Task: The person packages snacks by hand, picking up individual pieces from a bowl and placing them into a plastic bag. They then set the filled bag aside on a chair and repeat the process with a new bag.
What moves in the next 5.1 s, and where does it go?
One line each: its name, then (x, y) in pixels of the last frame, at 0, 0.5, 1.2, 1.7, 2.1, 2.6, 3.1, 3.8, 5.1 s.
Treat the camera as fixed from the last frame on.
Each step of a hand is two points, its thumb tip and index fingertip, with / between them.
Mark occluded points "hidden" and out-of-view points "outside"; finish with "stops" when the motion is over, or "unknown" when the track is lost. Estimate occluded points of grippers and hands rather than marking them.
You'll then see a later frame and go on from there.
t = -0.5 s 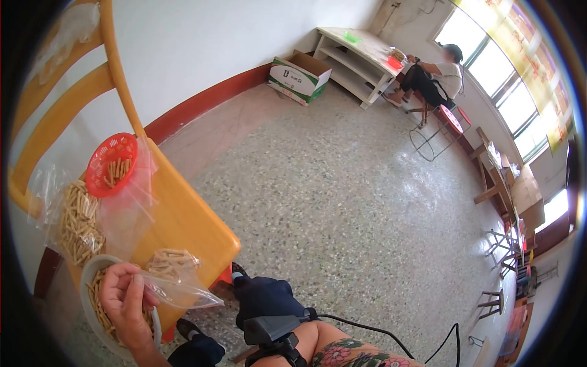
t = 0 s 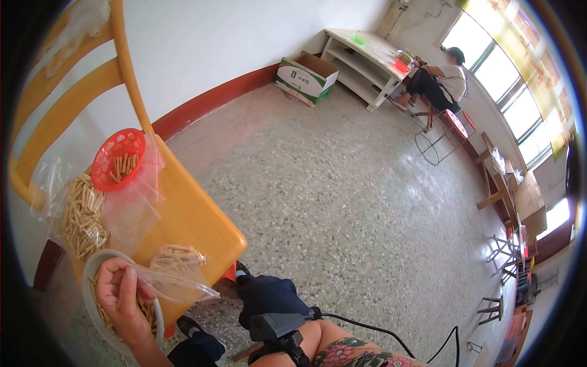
clear zip bag with a few snack sticks: hidden hidden (133, 284) (137, 275) (136, 280) (138, 273) (139, 269) (133, 271) (145, 279)

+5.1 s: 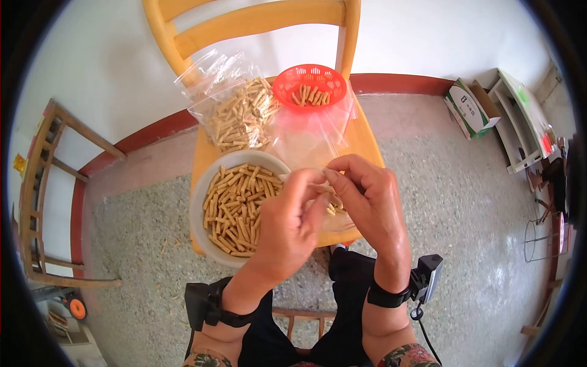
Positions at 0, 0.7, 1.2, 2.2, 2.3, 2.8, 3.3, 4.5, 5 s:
clear zip bag with a few snack sticks: (334, 204) (296, 202) (324, 190) (309, 195) (311, 193) (307, 198) (325, 191) (301, 198) (319, 198)
tan snack stick: hidden hidden hidden (261, 181) (252, 170) (264, 186) hidden hidden hidden
left hand: (321, 194)/(319, 180) (255, 194)/(259, 189) (252, 192)/(259, 169) (255, 190)/(257, 185) (250, 184)/(251, 176) (262, 195)/(264, 172) (245, 185)/(246, 179) (246, 201)/(250, 193) (285, 192)/(283, 182)
right hand: (332, 175)/(334, 175) (306, 181)/(306, 183) (340, 162)/(340, 166) (323, 172)/(325, 175) (322, 172)/(324, 175) (314, 176)/(316, 178) (340, 161)/(340, 165) (312, 177)/(313, 179) (326, 172)/(325, 177)

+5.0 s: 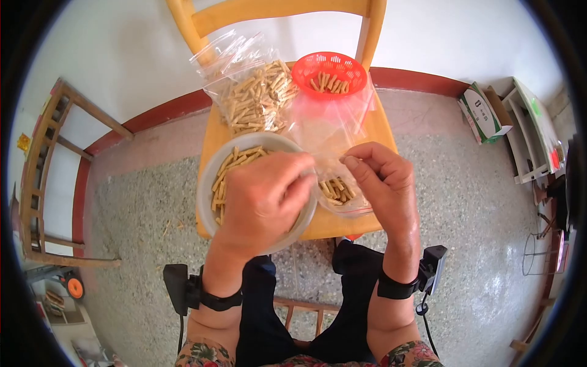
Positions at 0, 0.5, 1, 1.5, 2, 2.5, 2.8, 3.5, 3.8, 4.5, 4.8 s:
tan snack stick: hidden hidden hidden hidden (264, 162) (314, 177) hidden hidden hidden hidden hidden
left hand: (306, 177)/(306, 166) (270, 178)/(276, 172) (270, 189)/(279, 180) (270, 189)/(279, 181) (259, 162)/(263, 150) (311, 186)/(310, 166) (309, 172)/(311, 162) (276, 191)/(289, 186) (275, 190)/(287, 185) (262, 156)/(268, 146) (312, 175)/(311, 157)
right hand: (349, 159)/(347, 165) (368, 149)/(365, 153) (355, 155)/(354, 157) (352, 155)/(349, 159) (342, 158)/(341, 163) (346, 161)/(345, 164) (353, 158)/(351, 162) (350, 159)/(349, 165) (352, 160)/(350, 164) (337, 164)/(336, 168) (348, 159)/(347, 165)

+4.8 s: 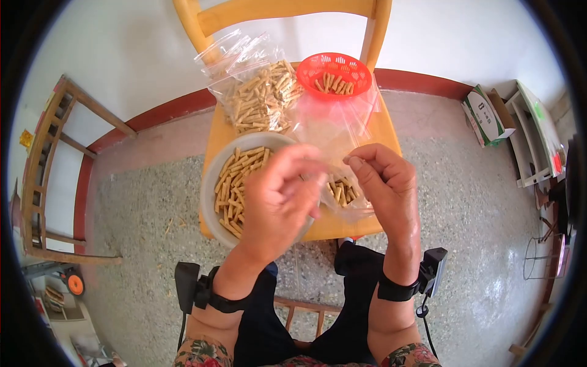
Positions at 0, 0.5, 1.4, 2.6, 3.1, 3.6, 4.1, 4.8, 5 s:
clear zip bag with a few snack sticks: (345, 188) (351, 185) (346, 181) (345, 179) (331, 182) (325, 183) (339, 184) (344, 188) (347, 183)
left hand: (317, 175)/(316, 158) (284, 190)/(289, 183) (264, 169)/(272, 159) (259, 163)/(260, 158) (278, 188)/(277, 179) (280, 181)/(282, 177) (311, 182)/(312, 167) (279, 188)/(284, 177) (287, 195)/(297, 186)
right hand: (352, 161)/(352, 166) (369, 161)/(365, 165) (356, 158)/(354, 162) (358, 157)/(356, 161) (341, 165)/(343, 169) (336, 166)/(338, 169) (344, 164)/(344, 166) (359, 168)/(356, 170) (365, 159)/(363, 164)

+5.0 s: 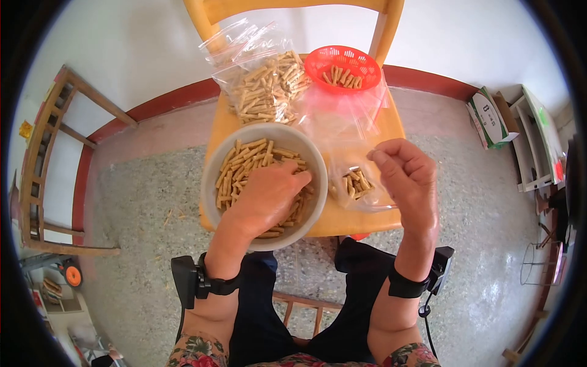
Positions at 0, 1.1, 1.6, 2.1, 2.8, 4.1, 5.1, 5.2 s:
clear zip bag with a few snack sticks: (358, 179) (355, 185) (382, 181) (410, 179) (388, 189) (355, 203) (367, 199) (372, 200)
left hand: (292, 189)/(303, 180) (281, 170)/(284, 154) (344, 202)/(346, 188) (380, 186)/(375, 181) (340, 211)/(341, 205) (246, 218)/(251, 212) (363, 209)/(379, 198) (362, 201)/(379, 191)
right hand: (377, 155)/(375, 159) (363, 165)/(361, 168) (400, 158)/(397, 163) (432, 156)/(427, 159) (406, 165)/(402, 168) (372, 193)/(366, 196) (381, 196)/(378, 196) (387, 195)/(384, 195)

